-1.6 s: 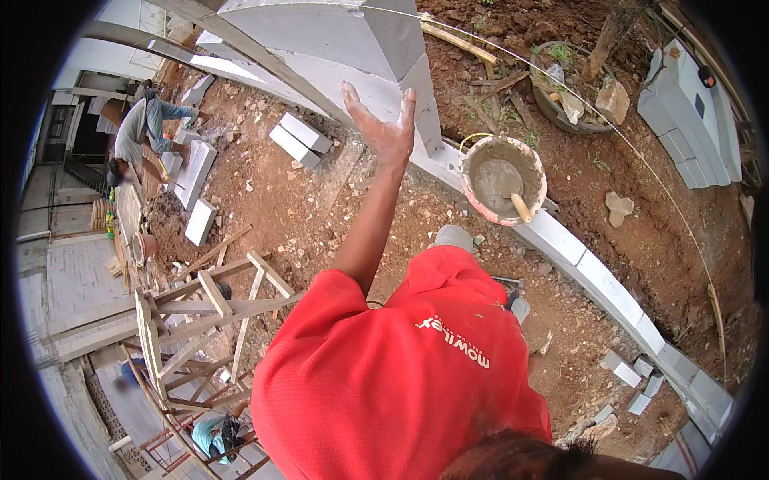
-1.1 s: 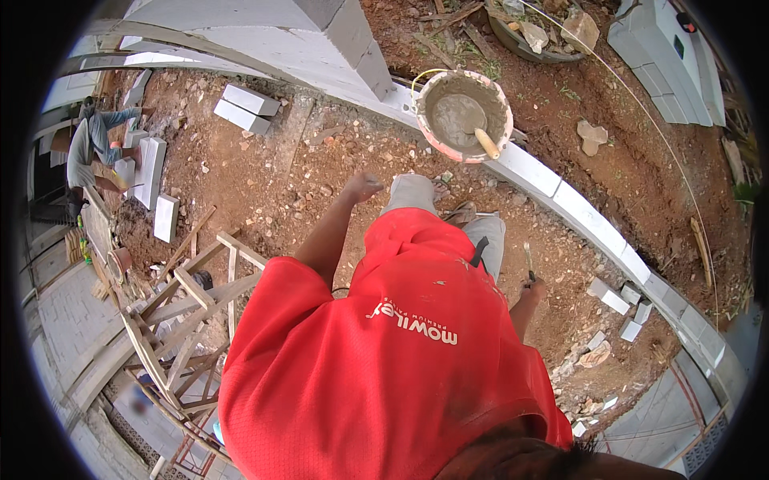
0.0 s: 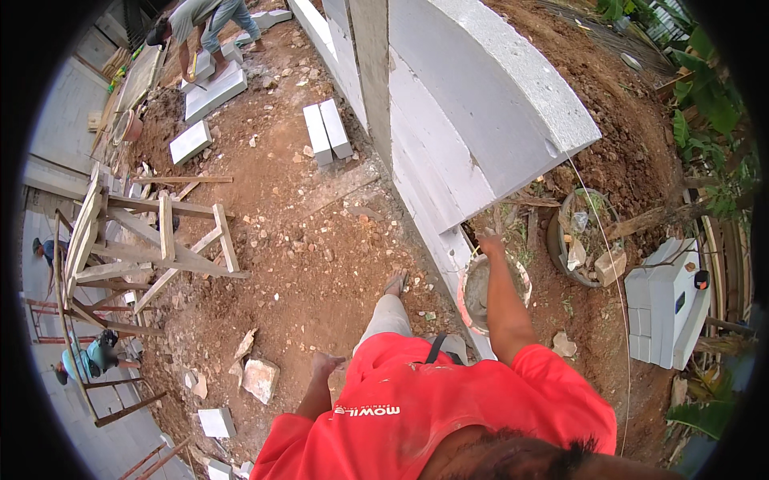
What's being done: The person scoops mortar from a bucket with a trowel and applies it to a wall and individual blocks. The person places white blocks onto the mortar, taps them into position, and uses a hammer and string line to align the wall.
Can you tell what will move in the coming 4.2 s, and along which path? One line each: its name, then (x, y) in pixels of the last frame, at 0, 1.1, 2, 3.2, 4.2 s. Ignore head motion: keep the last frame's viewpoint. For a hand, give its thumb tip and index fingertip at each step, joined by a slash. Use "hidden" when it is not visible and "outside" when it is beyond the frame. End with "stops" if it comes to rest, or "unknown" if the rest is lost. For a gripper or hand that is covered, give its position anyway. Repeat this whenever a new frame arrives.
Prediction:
pink mortar bucket with yellow handle: (490, 292) (460, 297) (243, 217) (237, 73) (268, 38)
wooden-handled trowel: (490, 308) (490, 308) (490, 308) (252, 71) (258, 52)
left hand: (343, 360)/(330, 363) (419, 317)/(411, 300) (258, 229)/(237, 237) (220, 67)/(219, 68) (261, 21)/(258, 20)
right hand: (476, 235)/(485, 233) (504, 263)/(505, 273) (213, 160)/(216, 166) (258, 73)/(267, 66) (248, 63)/(249, 68)

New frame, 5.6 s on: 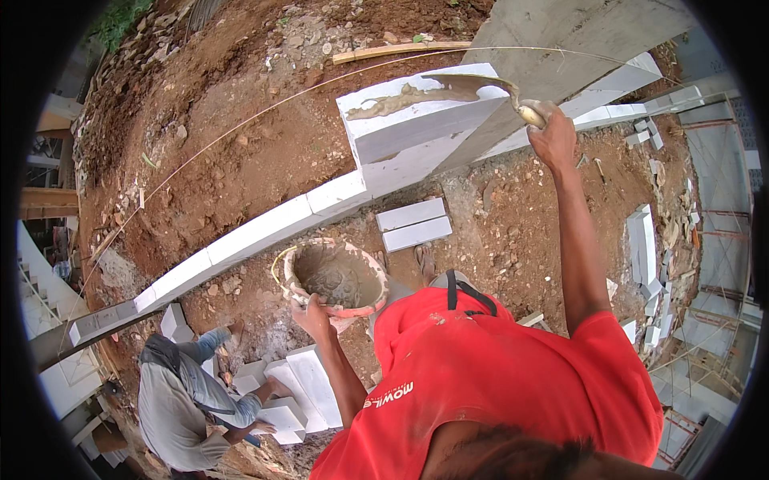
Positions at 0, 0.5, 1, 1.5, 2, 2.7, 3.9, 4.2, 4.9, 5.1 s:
pink mortar bucket with yellow handle: (335, 280) (351, 248) (388, 236) (411, 232) (425, 219) (381, 243) (493, 282) (504, 267) (494, 255) (494, 255)
wooden-handled trowel: (490, 90) (496, 94) (511, 90) (447, 230) (481, 200) (447, 100) (508, 317) stops
left hand: (315, 295)/(309, 289) (330, 273)/(325, 264) (366, 254)/(362, 245) (395, 252)/(389, 242) (398, 234)/(396, 222) (364, 260)/(360, 250) (478, 304)/(469, 292) (472, 300)/(462, 291) (438, 240)/(435, 216) (434, 240)/(432, 215)
right hand: (536, 127)/(524, 102) (531, 135)/(526, 111) (532, 151)/(533, 128) (456, 253)/(469, 248) (505, 231)/(499, 227) (485, 138)/(484, 112) (486, 257)/(484, 263) (510, 264)/(504, 265) (484, 281)/(484, 280) (480, 299)/(477, 297)

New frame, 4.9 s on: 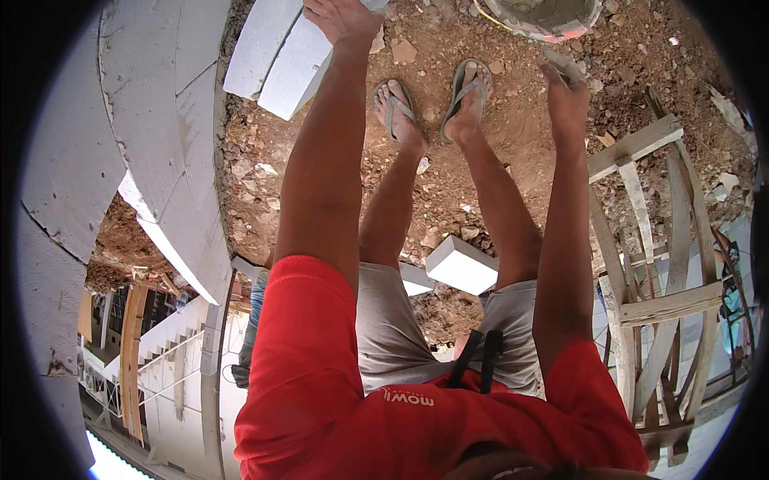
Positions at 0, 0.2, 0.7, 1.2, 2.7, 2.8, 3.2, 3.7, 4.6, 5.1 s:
wooden-handled trowel: (557, 417) (557, 417) (557, 417) (557, 417) (566, 19) (559, 16) (525, 28) (534, 27) (501, 67) (617, 69)
white rectangular block: (308, 60) (303, 68) (340, 79) (436, 108) (449, 80) (449, 81) (446, 55) (439, 36) (412, 35) (410, 19)
left hand: (378, 9)/outside (370, 13)/outside (359, 96)/(333, 47) (376, 120)/(370, 54) (373, 67)/outside (372, 66)/outside (369, 53)/outside (367, 39)/outside (362, 31)/outside (358, 15)/outside
right hand: (543, 63)/(544, 56) (547, 112)/(540, 103) (515, 154)/(507, 145) (484, 82)/(509, 73) (554, 19)/(566, 20) (546, 19)/(559, 19) (532, 22)/(524, 22) (550, 57)/(538, 39) (526, 99)/(534, 77) (602, 112)/(607, 85)

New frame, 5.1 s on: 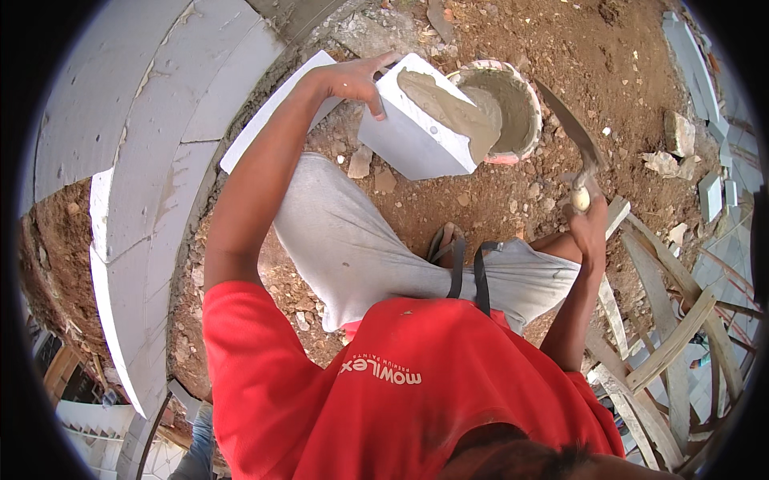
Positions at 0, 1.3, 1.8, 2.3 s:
wooden-handled trowel: (579, 146) (526, 139) stops
white rectangular block: (421, 124) (449, 145) (449, 153) (445, 213)
left hand: (376, 115)/(397, 52) (411, 153)/(434, 81) (405, 167)/(432, 120) (413, 252)/(449, 156)
right hand: (569, 203)/(569, 178) (495, 121)/(528, 73) (462, 176)/(484, 108) (554, 308)/(601, 212)

